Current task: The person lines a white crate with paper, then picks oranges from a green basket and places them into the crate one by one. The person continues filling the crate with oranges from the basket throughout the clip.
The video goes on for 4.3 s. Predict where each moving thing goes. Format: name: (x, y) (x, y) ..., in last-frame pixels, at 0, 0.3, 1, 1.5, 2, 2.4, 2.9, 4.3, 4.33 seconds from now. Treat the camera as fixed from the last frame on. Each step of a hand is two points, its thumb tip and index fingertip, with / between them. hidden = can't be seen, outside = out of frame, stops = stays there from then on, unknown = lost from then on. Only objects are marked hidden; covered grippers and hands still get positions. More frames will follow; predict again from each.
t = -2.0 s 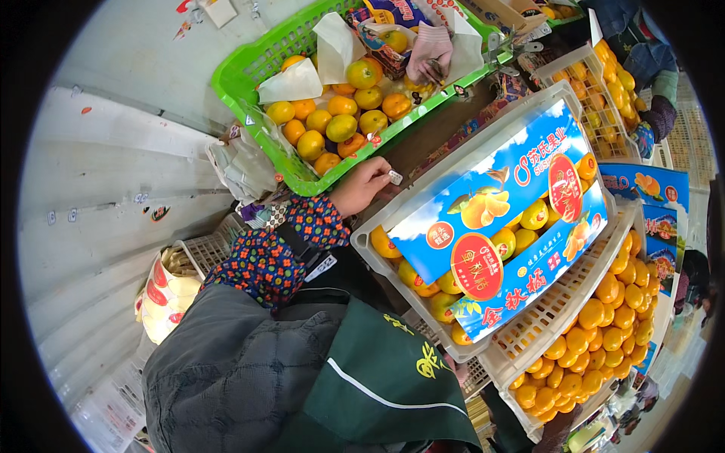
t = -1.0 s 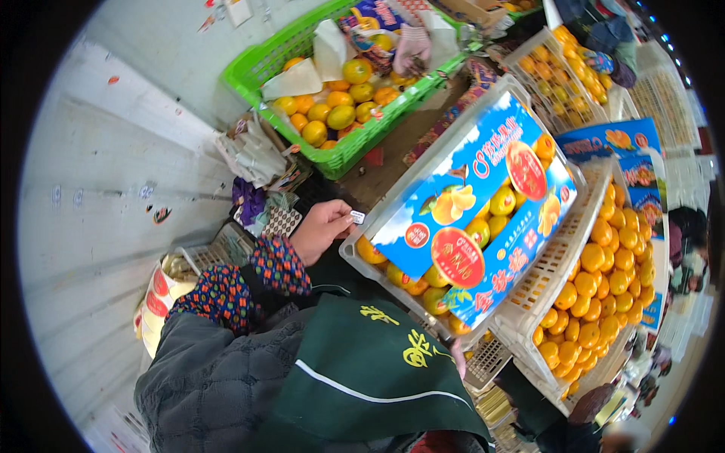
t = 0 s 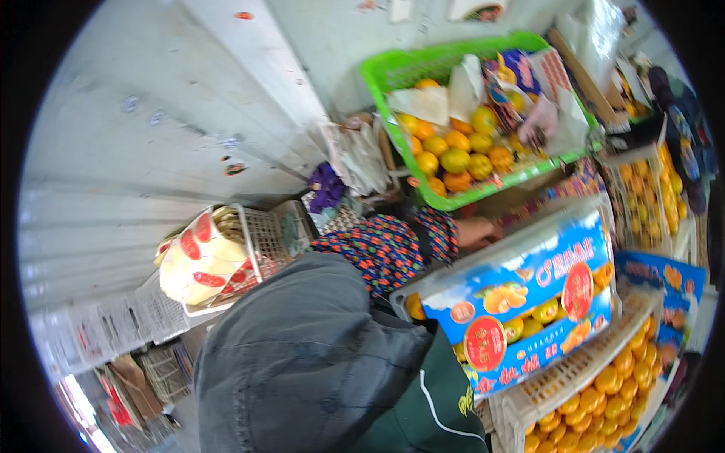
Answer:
small white sticker: (231, 143) (231, 143) (231, 143) (240, 140) (277, 172) (220, 154) hidden (420, 352) (421, 352)
left hand: (492, 252)/(496, 246) (483, 243)/(490, 225) (268, 150)/(271, 151) (256, 139)/(262, 136) (288, 167)/(292, 170) (239, 146)/(239, 146) (243, 131)/(246, 143) (417, 341)/(412, 336) (417, 341)/(411, 336)
right hand: (526, 418)/(517, 409) (503, 383)/(493, 375) (466, 396)/(457, 385) (478, 389)/(466, 387) (462, 397)/(462, 390) (465, 394)/(465, 386) (465, 390)/(463, 384) (436, 395)/(437, 391) (435, 396)/(436, 391)

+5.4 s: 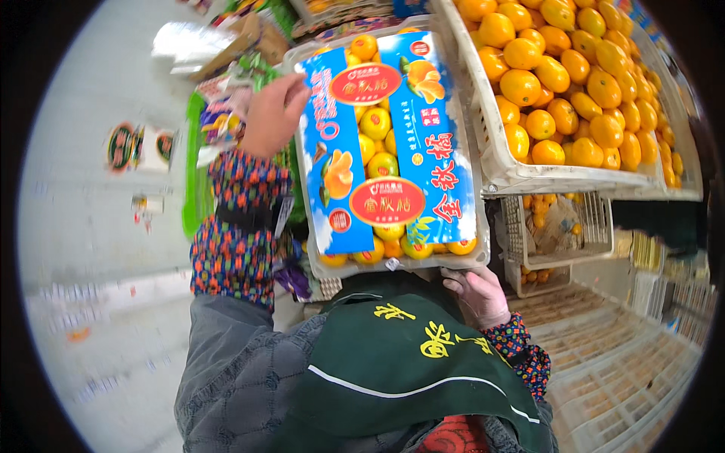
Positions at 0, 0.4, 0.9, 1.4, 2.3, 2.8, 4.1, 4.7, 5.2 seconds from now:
packed orange crate with blue label: (383, 147) (376, 147) (383, 126) (375, 150) (435, 165) (444, 166) (439, 338) stops
small white sticker: (392, 264) (388, 260) (401, 260) (414, 259) hidden hidden (319, 341) (343, 344) (352, 338)
left hand: (309, 94)/(306, 78) (363, 34)/(355, 34) outside/(351, 16) (325, 7)/(312, 32) (440, 47)/(426, 59) (519, 82)/(500, 81) (561, 309)/(555, 296) (546, 321)/(547, 319) (535, 325)/(531, 321)
right hand: (472, 274)/(455, 258) (429, 280)/(429, 264) (399, 254)/(405, 246) (429, 258)/(430, 253) (447, 300)/(429, 293) (357, 280)/(356, 265) (321, 362)/(325, 351) (347, 352)/(348, 343) (349, 340)/(350, 333)

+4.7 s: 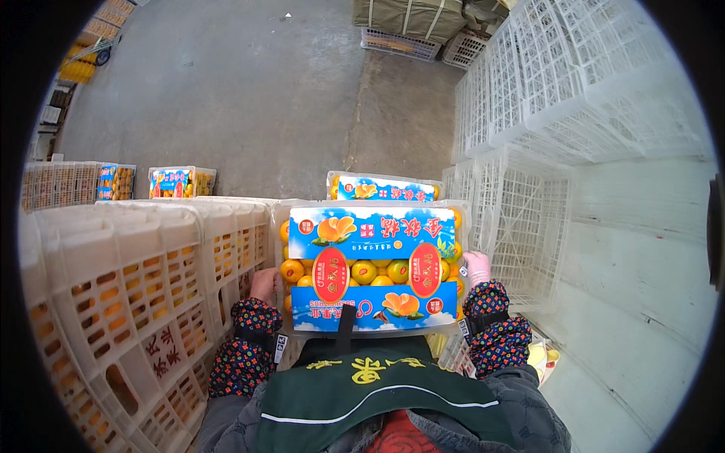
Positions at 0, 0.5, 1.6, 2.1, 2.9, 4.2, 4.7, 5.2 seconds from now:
packed orange crate with blue label: (374, 268) (373, 259) (371, 255) (376, 253) (376, 253) hidden hidden hidden
empty white plastic crate: (515, 226) (515, 226) (515, 226) (515, 226) (528, 252) outside outside outside
left hand: (276, 270)/(276, 278) (285, 257)/(289, 264) (281, 260)/(283, 264) (284, 273)/(276, 264) (327, 300)/(325, 292) outside outside outside
right hand: (464, 254)/(461, 257) (459, 259)/(457, 261) (461, 255)/(463, 253) (472, 301)/(496, 281) (521, 341)/(521, 342) outside outside outside

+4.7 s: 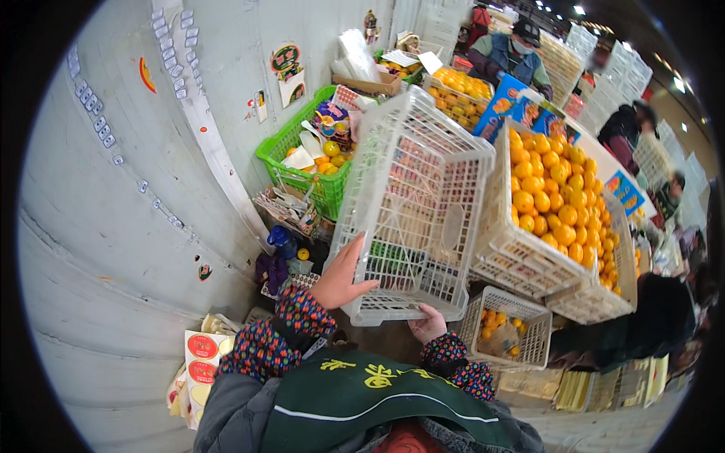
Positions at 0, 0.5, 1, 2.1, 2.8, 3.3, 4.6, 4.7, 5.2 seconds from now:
empty white plastic crate: (413, 210) (431, 190) (426, 177) (431, 180) stops
white paper sheet: (298, 159) (298, 159) (298, 159) (312, 171) (320, 127) (407, 121) (409, 165) (411, 166) (408, 141)
white paper sheet: (312, 142) (312, 142) (312, 142) (312, 142) (312, 142) (382, 131) (388, 174) (385, 175) (380, 140)
left hand: (374, 284)/(363, 236) (382, 209)/(372, 184) (365, 186)/(368, 171) (306, 183)/(314, 169) (314, 127)/(315, 127) (372, 116)/(373, 116) (385, 154)/(385, 149) (387, 154)/(386, 150) (380, 114)/(380, 113)
right hand: (422, 304)/(417, 301) (430, 252)/(424, 255) (439, 221)/(423, 229) (500, 233)/(504, 219) (503, 236)/(506, 227) (501, 236)/(504, 227) (498, 240)/(502, 230) stops

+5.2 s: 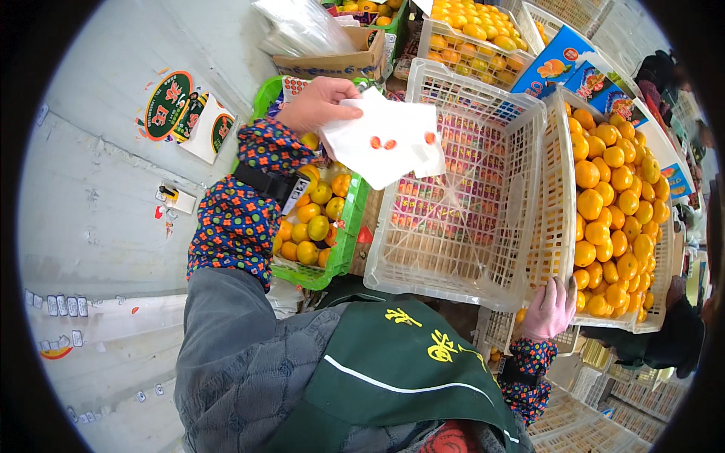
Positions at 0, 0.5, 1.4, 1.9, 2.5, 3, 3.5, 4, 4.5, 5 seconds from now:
white paper sheet: (417, 136) (480, 168) stops
white paper sheet: (372, 145) (425, 153) stops
left hand: (361, 114)/(361, 109) (413, 123)/(413, 104) (311, 114)/(308, 113) (456, 266)/(463, 259) (481, 303)/(492, 285) (505, 299)/(517, 289) (563, 291)/(567, 287) (550, 241)/(549, 224) (510, 154)/(511, 148) (539, 60)/(532, 45)
right hand: (547, 287)/(554, 278) (548, 288)/(554, 280) (543, 292)/(552, 280) (464, 262)/(452, 245) (477, 290)/(489, 271) (485, 315)/(481, 305) (496, 328)/(498, 328) (502, 313)/(505, 307) (598, 326)/(604, 323) (604, 309)/(609, 306)

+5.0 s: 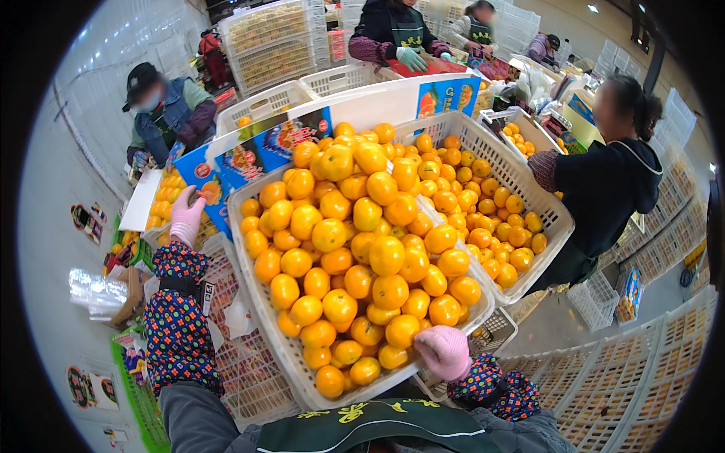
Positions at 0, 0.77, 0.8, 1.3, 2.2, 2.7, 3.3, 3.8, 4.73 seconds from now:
blue printed liner sheet: (274, 145) (274, 145) (274, 145) (274, 145) (276, 151) (272, 149) (273, 149) (272, 149) (290, 115)
left hand: (202, 198)/(195, 187) (215, 172)/(208, 162) (215, 173)/(209, 164) (220, 172)/(218, 170) (224, 180)/(223, 178) (225, 173)/(216, 164) (233, 181)/(217, 168) (234, 183)/(220, 172) (232, 109)/(226, 111)

